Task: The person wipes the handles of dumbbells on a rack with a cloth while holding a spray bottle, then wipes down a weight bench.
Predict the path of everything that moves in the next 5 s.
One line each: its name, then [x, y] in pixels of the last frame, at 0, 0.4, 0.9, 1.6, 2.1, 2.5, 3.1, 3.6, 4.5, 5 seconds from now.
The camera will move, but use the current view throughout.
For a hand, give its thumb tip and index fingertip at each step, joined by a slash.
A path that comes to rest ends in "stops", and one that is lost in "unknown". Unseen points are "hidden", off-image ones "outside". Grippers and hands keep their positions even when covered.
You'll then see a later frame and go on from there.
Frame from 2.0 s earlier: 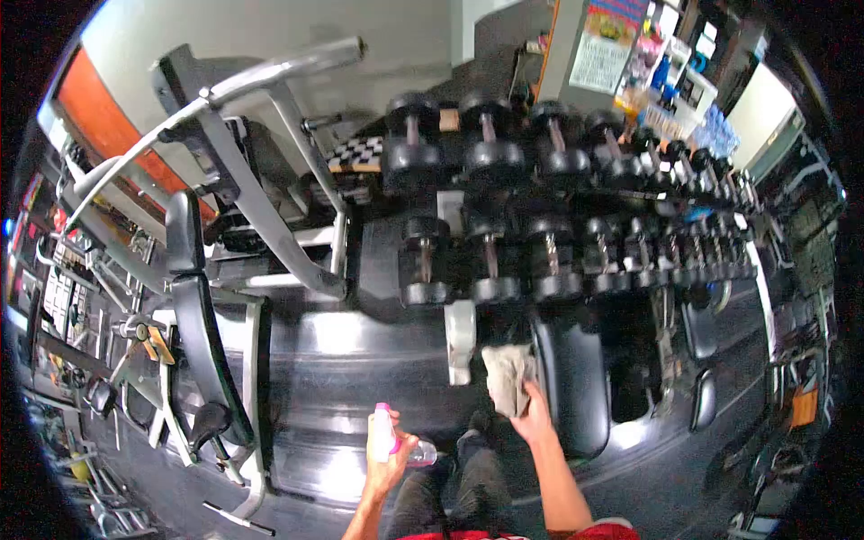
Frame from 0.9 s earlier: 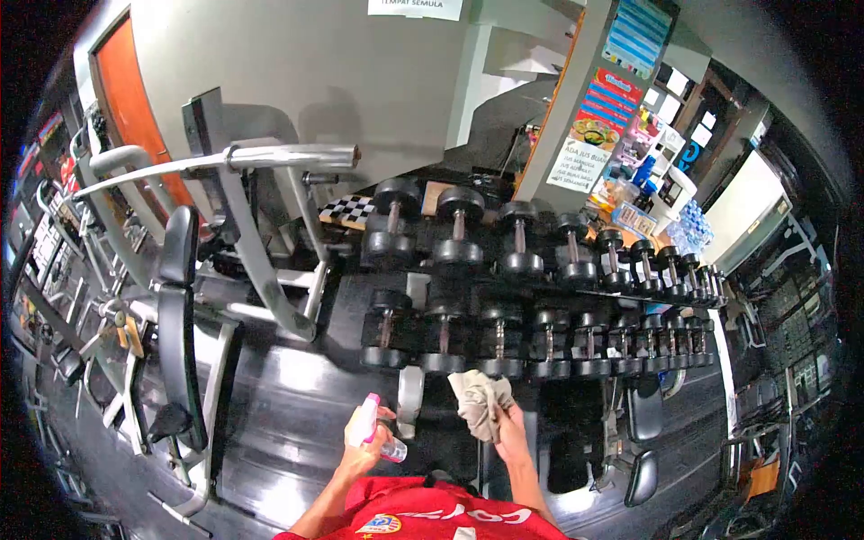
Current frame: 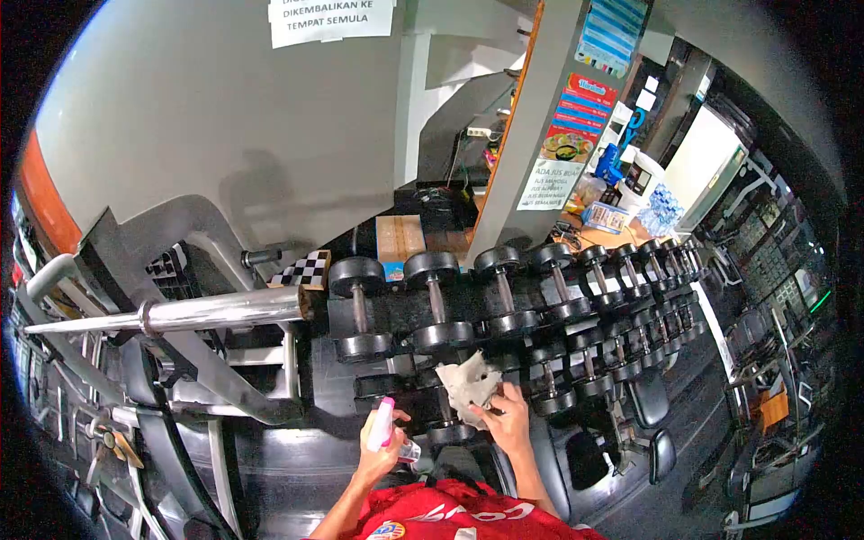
pink and white spray bottle: [389, 432] [405, 389] [416, 364] [400, 374] [402, 348] [418, 313] [428, 305] [429, 327] [431, 339] [430, 338]
grey cleaning cloth: [468, 386] [466, 336] [467, 305] [450, 329] [466, 316] [494, 308] [502, 293] [433, 238] [455, 241] [439, 239]
left hand: [402, 428]/[398, 416] [416, 385]/[411, 373] [427, 356]/[420, 349] [412, 366]/[401, 357] [415, 339]/[408, 331] [434, 300]/[426, 302] [440, 292]/[431, 297] [444, 319]/[434, 321] [445, 334]/[436, 334] [443, 331]/[437, 333]
right hand: [473, 409]/[486, 405] [474, 358]/[481, 350] [474, 321]/[485, 313] [458, 316]/[465, 309] [484, 308]/[489, 294] [523, 298]/[505, 286] [526, 280]/[512, 278] [429, 263]/[423, 245] [457, 258]/[452, 241] [444, 258]/[441, 245]

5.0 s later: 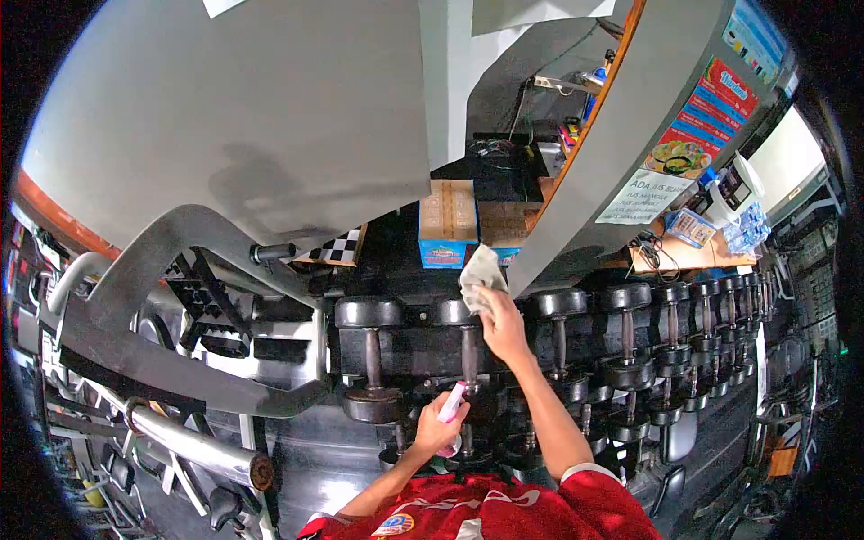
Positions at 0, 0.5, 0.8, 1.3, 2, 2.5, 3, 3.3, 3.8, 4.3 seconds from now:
pink and white spray bottle: [451, 410] [451, 411] [453, 412] [449, 414] [417, 441] [390, 451] [390, 447] [414, 436] [431, 431] [428, 439]
grey cleaning cloth: [482, 278] [453, 285] [471, 286] [439, 297] [506, 349] [455, 341] [432, 328] [501, 337] [546, 395] [470, 341]
left hand: [468, 407]/[461, 403] [467, 406]/[462, 403] [467, 407]/[462, 404] [467, 410]/[460, 403] [435, 437]/[430, 428] [407, 447]/[402, 437] [406, 441]/[402, 431] [432, 432]/[427, 430] [449, 424]/[442, 424] [446, 434]/[439, 432]
right hand: [485, 308]/[484, 288] [458, 289]/[445, 290] [467, 292]/[462, 295] [445, 304]/[433, 297] [524, 336]/[512, 332] [479, 336]/[471, 323] [460, 309]/[452, 305] [528, 331]/[517, 317] [577, 397]/[567, 381] [455, 361]/[452, 339]

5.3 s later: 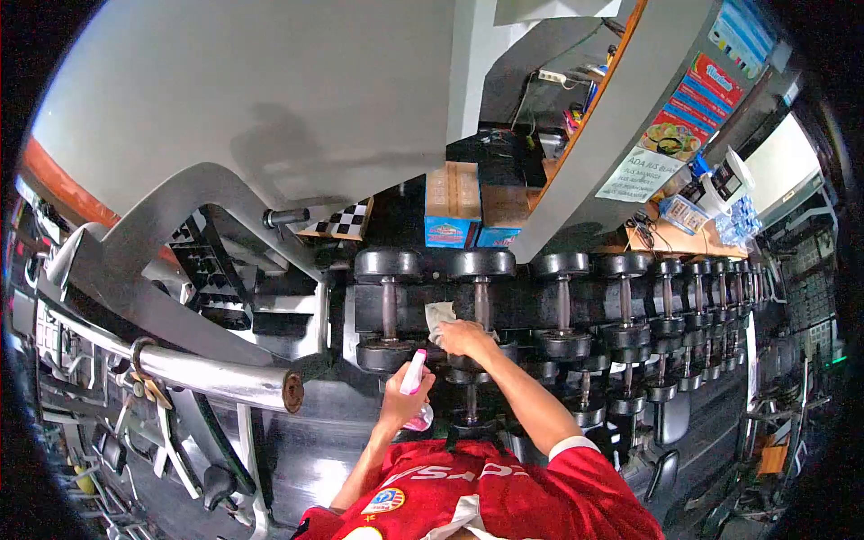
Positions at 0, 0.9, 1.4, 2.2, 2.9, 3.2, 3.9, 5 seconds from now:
pink and white spray bottle: [414, 383] [408, 398] [421, 402] [408, 428] [390, 437] [386, 437] [393, 430] [373, 437]
grey cleaning cloth: [443, 320] [495, 326] [473, 327] [479, 350] [480, 350] [512, 335] [469, 380] [465, 364]
left hand: [433, 377]/[427, 374] [425, 399]/[420, 395] [440, 401]/[436, 397] [426, 430]/[424, 426] [408, 440]/[405, 436] [404, 441]/[400, 437] [412, 434]/[409, 430] [387, 436]/[387, 432]
right hand: [442, 341]/[442, 332] [487, 343]/[486, 334] [442, 339]/[435, 334] [467, 369]/[456, 353] [486, 379]/[470, 370] [516, 361]/[522, 347] [489, 384]/[502, 375] [476, 352]/[471, 345]

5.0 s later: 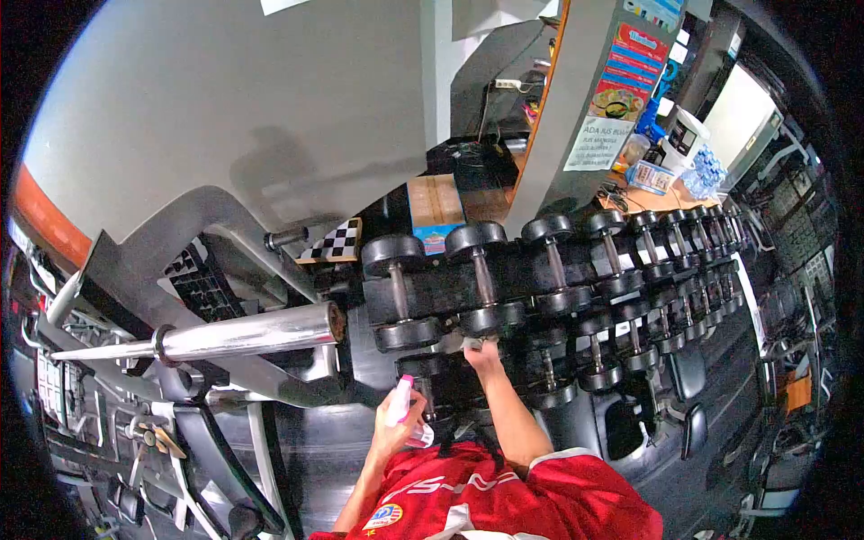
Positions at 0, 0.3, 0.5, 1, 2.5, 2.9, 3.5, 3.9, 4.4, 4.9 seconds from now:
pink and white spray bottle: [405, 408] [409, 408] [416, 408] [442, 423] [497, 406] [487, 421] [483, 426] [483, 430] [485, 418] [489, 423]
grey cleaning cloth: [478, 343] [476, 342] [525, 343] [539, 362] [479, 354] [461, 367] [486, 359] [506, 352] [502, 355] [498, 359]
left hand: [419, 404]/[419, 400] [428, 403]/[423, 396] [435, 410]/[426, 393] [454, 424]/[452, 409] [505, 396]/[499, 397] [495, 412]/[489, 412] [491, 418]/[487, 419] [492, 422]/[487, 423] [495, 410]/[491, 411] [499, 415]/[495, 415]
right hand: [486, 329]/[479, 323] [498, 344]/[491, 335] [543, 341]/[535, 329] [560, 357]/[545, 346] [486, 363]/[479, 353] [449, 374]/[449, 370] [507, 349]/[506, 340] [500, 353]/[500, 345] [490, 347]/[489, 343] [482, 343]/[479, 339]

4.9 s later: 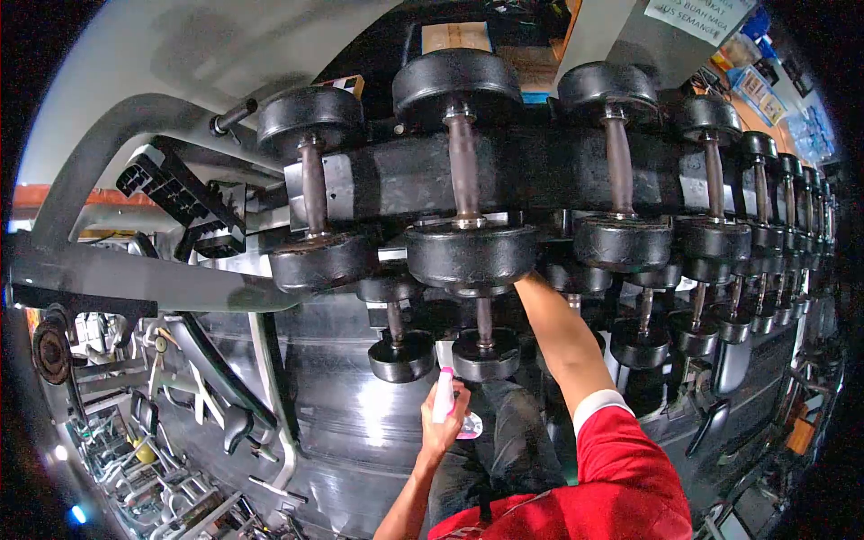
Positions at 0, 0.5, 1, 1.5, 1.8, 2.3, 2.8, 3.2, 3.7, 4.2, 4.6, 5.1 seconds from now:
pink and white spray bottle: [450, 402] [456, 410] [438, 429] [423, 442] [426, 441] [455, 403] [451, 417] [428, 431] [436, 430] [422, 433] [413, 442] [432, 463]
grey cleaning cloth: [497, 294] [490, 298] [500, 300] [434, 307] [469, 300] [575, 356] [479, 316] [461, 322] [468, 353] [502, 331] [472, 348] [481, 354]
left hand: [467, 393]/[462, 390] [472, 404]/[468, 400] [456, 423]/[452, 418] [440, 436]/[436, 431] [443, 436]/[438, 430] [469, 388]/[466, 389] [466, 408]/[462, 404] [445, 424]/[441, 420] [452, 427]/[447, 421] [436, 428]/[432, 424] [428, 440]/[424, 435] [445, 458]/[442, 452]
right hand: [483, 258]/[482, 249] [502, 328]/[493, 313] [522, 283]/[512, 280] [461, 294]/[448, 286] [505, 301]/[499, 290] [593, 358]/[583, 341] [472, 345]/[462, 333] [466, 328]/[466, 317] [481, 356]/[476, 349] [507, 337]/[507, 326] [448, 357]/[441, 346] [488, 369]/[483, 357]

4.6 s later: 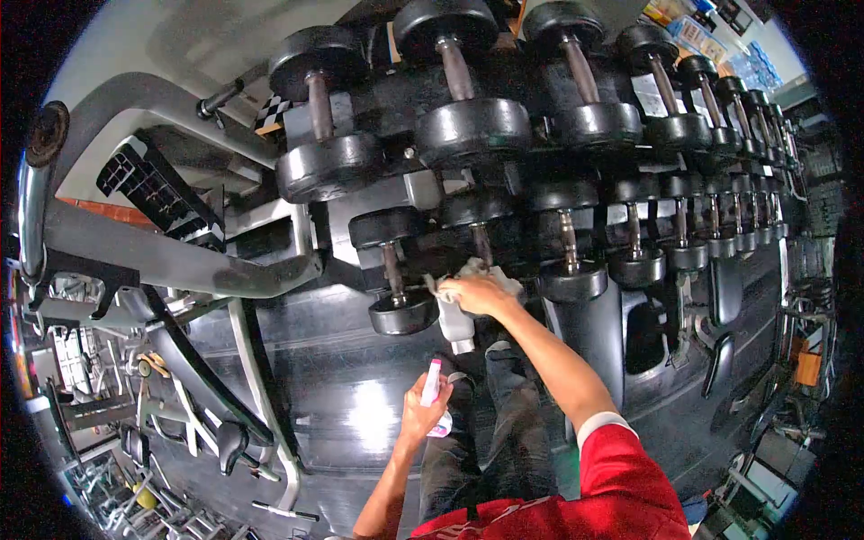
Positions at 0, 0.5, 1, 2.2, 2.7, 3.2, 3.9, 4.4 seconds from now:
pink and white spray bottle: [433, 393] [457, 419] [501, 432] [471, 439] [452, 446] [445, 449] [439, 450] [451, 449]
grey cleaning cloth: [478, 282] [490, 279] [517, 281] [494, 310] [518, 289] [453, 287] [503, 315] [505, 328]
left hand: [451, 386]/[444, 383] [472, 409]/[466, 404] [512, 422]/[507, 418] [485, 430]/[479, 426] [463, 436]/[460, 433] [456, 438]/[450, 433] [452, 444]/[449, 440] [466, 441]/[462, 438]
right hand: [455, 295]/[445, 287] [500, 294]/[492, 281] [539, 297]/[543, 284] [516, 322]/[508, 309] [523, 301]/[525, 285] [455, 319]/[450, 310] [521, 303]/[510, 297] [522, 315]/[508, 312]

